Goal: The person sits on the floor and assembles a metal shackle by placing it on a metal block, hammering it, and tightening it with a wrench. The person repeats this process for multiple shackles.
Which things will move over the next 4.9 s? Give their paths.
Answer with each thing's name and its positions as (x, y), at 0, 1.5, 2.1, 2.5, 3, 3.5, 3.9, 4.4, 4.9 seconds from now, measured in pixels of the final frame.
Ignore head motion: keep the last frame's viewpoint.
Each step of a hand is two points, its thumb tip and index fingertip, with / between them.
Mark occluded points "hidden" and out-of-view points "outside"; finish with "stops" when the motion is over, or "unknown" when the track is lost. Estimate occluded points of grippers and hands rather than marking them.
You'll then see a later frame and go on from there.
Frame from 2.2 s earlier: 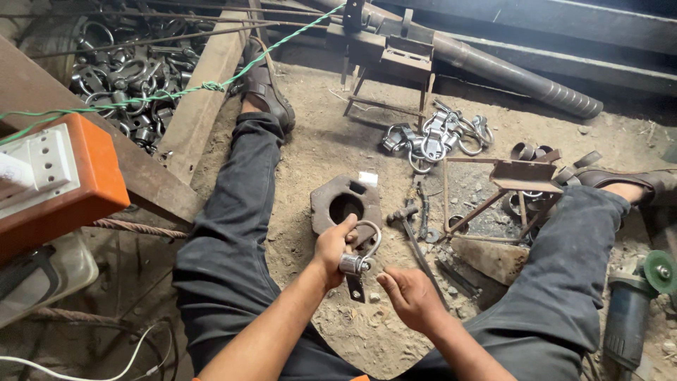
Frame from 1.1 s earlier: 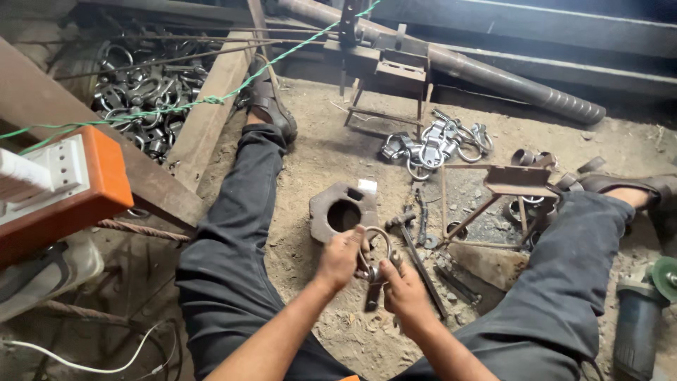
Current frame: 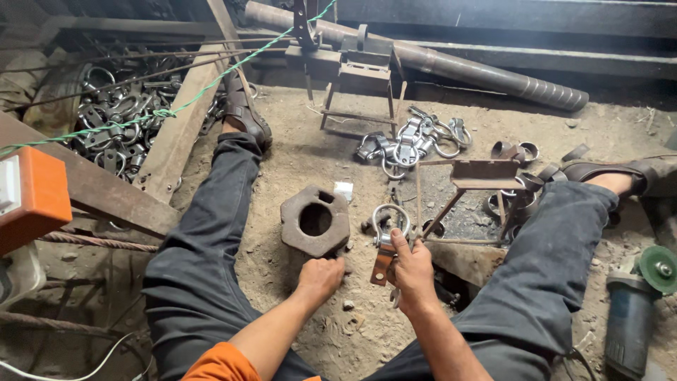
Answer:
steel shackle with flat strap: (387, 238) (397, 237) (372, 235) (378, 230) (382, 230) (366, 242) (376, 236) (376, 230) (368, 235)
larger open-end wrench: (404, 273) (396, 273) (394, 262) (393, 254) (391, 265) (385, 267) (388, 268) (395, 247) (384, 249)
smaller open-end wrench: (347, 271) (368, 253) (353, 278) (349, 271) (345, 262) (323, 237) (332, 247) (343, 281) (341, 281)
left hand: (336, 267)/(335, 270) (359, 273)/(358, 268) (362, 271)/(356, 256) (354, 263)/(358, 255) (348, 257)/(354, 250) (320, 230)/(318, 228) (334, 236)/(337, 228) (355, 254)/(366, 235) (352, 248)/(362, 242)
right hand: (398, 230)/(393, 241) (413, 230)/(399, 243) (365, 245)/(371, 243) (375, 240)/(379, 239) (382, 237)/(383, 240) (367, 248)/(368, 248) (379, 241)/(376, 245) (375, 244)/(376, 241) (359, 251)/(364, 247)

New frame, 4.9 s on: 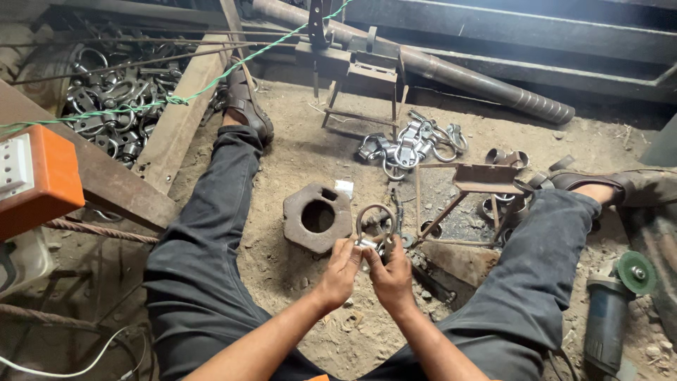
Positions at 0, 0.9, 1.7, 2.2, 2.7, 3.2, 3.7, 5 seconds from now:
steel shackle with flat strap: (373, 233) (347, 236) (352, 234) (348, 229) (355, 231) (346, 227) (361, 238) (349, 220)
larger open-end wrench: (389, 248) (365, 247) (356, 262) (363, 249) (365, 250) (360, 277) (371, 251) (354, 275)
smaller open-end wrench: (345, 279) (340, 280) (339, 278) (340, 263) (339, 274) (338, 269) (340, 278) hidden
left hand: (359, 246)/(366, 240) (331, 233)/(349, 242) (332, 231)/(349, 238) (329, 225)/(345, 230) (335, 227)/(352, 233) (328, 225)/(345, 231) (343, 230)/(357, 241) (330, 223)/(344, 229)
right hand: (365, 249)/(369, 245) (367, 254)/(369, 247) (355, 258)/(355, 255) (364, 258)/(365, 256) (363, 257)/(366, 255) (356, 259)/(353, 265) (368, 257)/(373, 248) (360, 256)/(350, 273)

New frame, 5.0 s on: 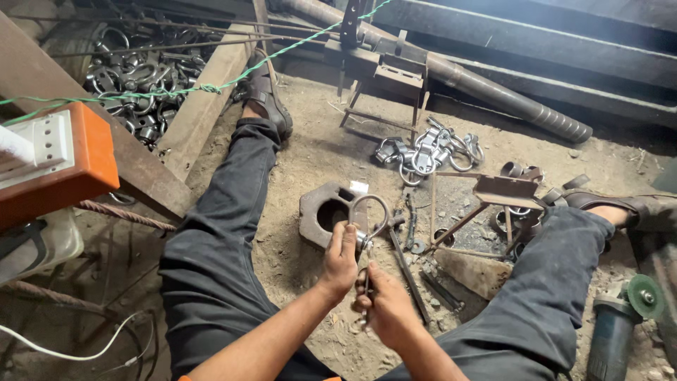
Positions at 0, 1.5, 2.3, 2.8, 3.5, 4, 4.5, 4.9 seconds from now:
steel shackle with flat strap: (366, 225) (374, 237) (378, 228) (375, 238) (371, 225) (377, 233) stops
larger open-end wrench: (367, 282) (379, 263) (391, 258) (384, 263) (387, 262) (385, 262) (377, 281) (381, 270)
left hand: (347, 228)/(359, 234) (355, 230)/(370, 238) (357, 226)/(371, 231) (355, 233)/(370, 239) (358, 229)/(365, 230) (359, 231)/(375, 237) (358, 233)/(366, 238) (365, 235)/(368, 234)
right hand: (375, 263)/(363, 279) (382, 266)/(381, 284) (392, 259)/(396, 267) (386, 265)/(388, 279) (391, 264)/(396, 277) (388, 263)/(388, 285) (383, 265)/(373, 284) (380, 269)/(371, 278)

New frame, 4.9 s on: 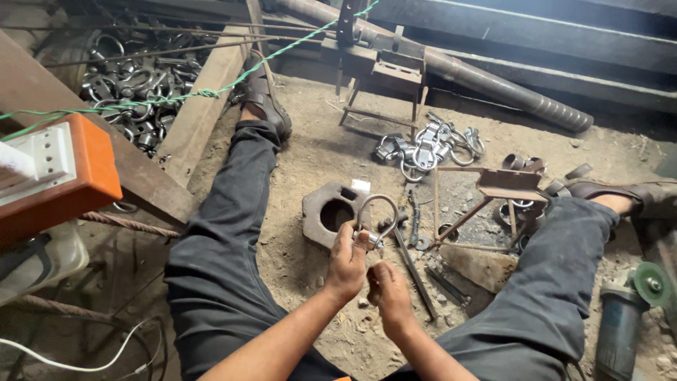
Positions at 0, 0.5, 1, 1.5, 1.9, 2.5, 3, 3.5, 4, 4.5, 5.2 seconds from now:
steel shackle with flat strap: (373, 226) (369, 238) (372, 244) (376, 238) (373, 237) (379, 239) (395, 253) (403, 255) (392, 269) (383, 279) (353, 241)
larger open-end wrench: (380, 265) (391, 263) (396, 257) (408, 256) (398, 258) (400, 254) (429, 239) (444, 239) (407, 239) (402, 241) (413, 247)
smaller open-end wrench: hidden (360, 278) (355, 238) (366, 268) (367, 282) (364, 285) (374, 284) (371, 285) (352, 291) stops
left hand: (362, 231)/(365, 230) (363, 233)/(366, 233) (366, 235)/(363, 231) (372, 247)/(372, 234) (364, 240)/(375, 236) (375, 259)/(381, 241) (366, 267)/(372, 258) (367, 279)/(378, 271) (380, 274)/(374, 242) (381, 256)/(372, 262) (336, 210)/(337, 230)
right hand: (379, 263)/(370, 273) (369, 266)/(369, 263) (372, 267)/(371, 267) (385, 260)/(382, 258) (376, 260)/(373, 253) (384, 256)/(379, 252) (415, 239)/(405, 242) (427, 236)/(416, 242) (398, 248)/(392, 254) (392, 251)/(386, 255) (420, 278)/(416, 273)

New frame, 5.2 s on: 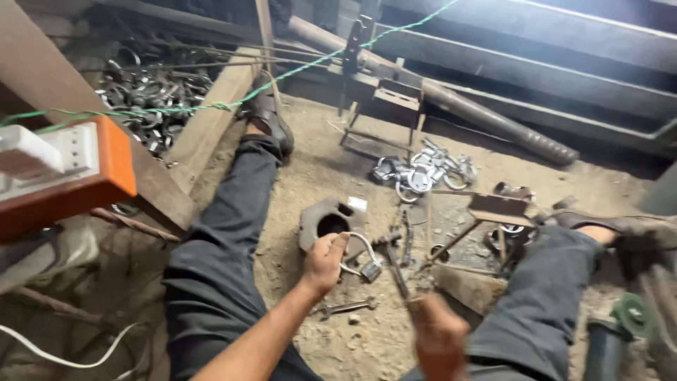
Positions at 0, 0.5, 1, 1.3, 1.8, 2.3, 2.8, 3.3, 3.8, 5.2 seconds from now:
steel shackle with flat strap: (360, 257) (365, 262) (371, 264) (383, 277) (412, 281) (386, 288) (366, 287) (359, 281) (369, 288) (375, 276)
larger open-end wrench: (418, 268) (426, 273) (414, 282) (419, 285) (446, 297) (425, 302) (395, 305) (501, 292) (511, 378) (389, 288)
left hand: (345, 226)/(345, 246) (350, 233)/(354, 253) (356, 236)/(352, 252) (373, 244)/(359, 253) (412, 299)/(392, 300) (369, 261)/(393, 287) (342, 253)/(370, 263) (345, 240)/(366, 262) (357, 247)/(375, 267) (361, 241)/(377, 256)
right hand: (423, 298)/(420, 293) (416, 283)/(404, 269) (402, 296)/(394, 288) (400, 299)/(397, 289) (423, 290)/(431, 297) (405, 292)/(416, 305) (392, 307)/(384, 310) (445, 318)/(435, 307) (396, 326)/(397, 324) (393, 304)/(396, 289)

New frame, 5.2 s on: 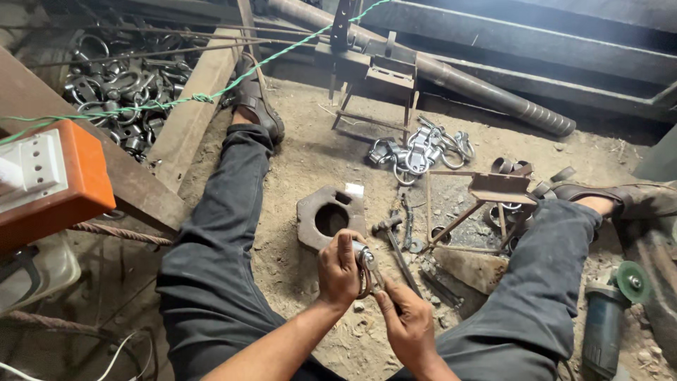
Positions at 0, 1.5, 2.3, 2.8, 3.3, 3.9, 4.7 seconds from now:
steel shackle with flat strap: (362, 267) (377, 266) (368, 267) (368, 251) (376, 270) (380, 256) (407, 251)
larger open-end wrench: (377, 277) (398, 294) (417, 282) (413, 288) (409, 287) (419, 280) (417, 271)
left hand: (345, 232)/(362, 245) (393, 273)/(382, 249) (353, 237)/(361, 244) (354, 221)/(358, 238) (380, 230)/(367, 241) (395, 242)/(371, 246) (420, 251)/(403, 238)
right hand: (382, 293)/(384, 277) (373, 301)/(375, 291) (406, 305)/(398, 295) (404, 283)/(398, 277) (409, 296)/(387, 268) (411, 277)/(403, 279) (428, 279)/(397, 268)

